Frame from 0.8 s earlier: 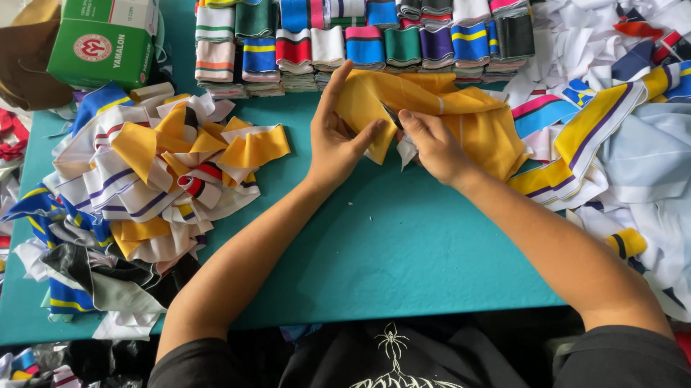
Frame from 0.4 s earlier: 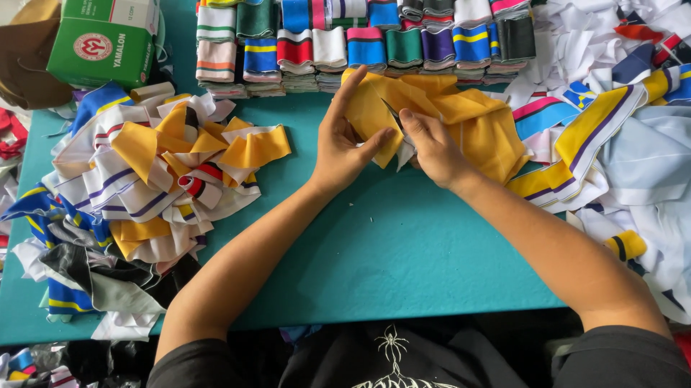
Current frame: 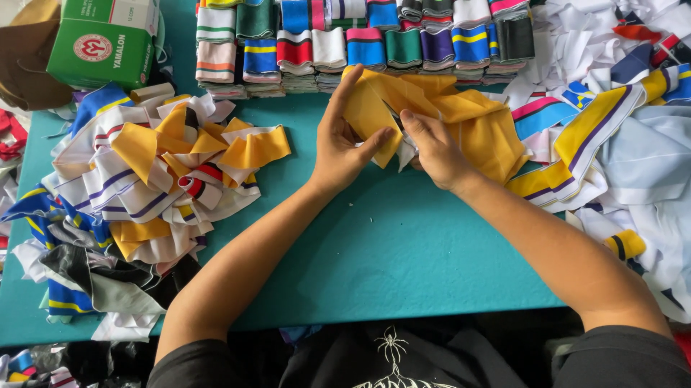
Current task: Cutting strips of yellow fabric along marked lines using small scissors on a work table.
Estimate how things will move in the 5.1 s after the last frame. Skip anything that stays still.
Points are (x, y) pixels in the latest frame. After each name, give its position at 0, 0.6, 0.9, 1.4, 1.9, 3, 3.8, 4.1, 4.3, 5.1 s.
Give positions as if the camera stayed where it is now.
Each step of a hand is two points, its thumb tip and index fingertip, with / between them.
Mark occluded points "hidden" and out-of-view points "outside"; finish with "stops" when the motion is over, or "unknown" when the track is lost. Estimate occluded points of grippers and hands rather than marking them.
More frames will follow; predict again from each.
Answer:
left hand: (390, 128)/(358, 69) (391, 128)/(358, 69) (397, 135)/(368, 74) (398, 136)/(369, 73) (402, 143)/(380, 77) (374, 114)/(364, 74) (388, 130)/(369, 79) (389, 128)/(367, 76) (395, 136)/(372, 77) (399, 141)/(379, 82)

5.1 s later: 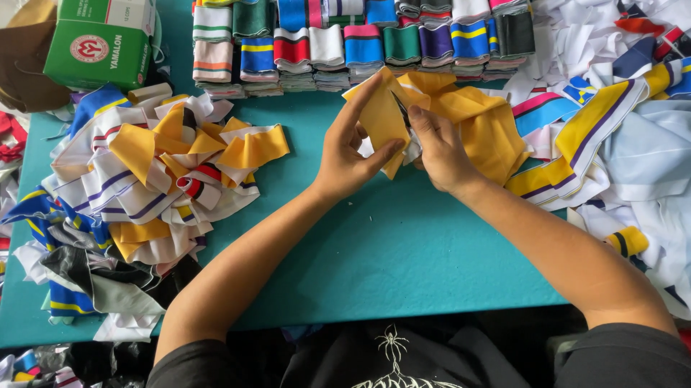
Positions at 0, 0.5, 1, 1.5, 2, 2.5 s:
small scissors: (405, 111) (408, 109) (411, 106) (414, 105) stops
left hand: (400, 139)/(378, 79) (406, 145)/(377, 75) (412, 152)/(385, 76) (416, 156)/(391, 79) (412, 158)/(390, 82) (414, 161)/(397, 87)
right hand: (413, 108)/(414, 138) (414, 104)/(419, 142) (415, 94)/(415, 137) (422, 98)/(402, 126) (425, 100)/(399, 117) (426, 97)/(406, 121)

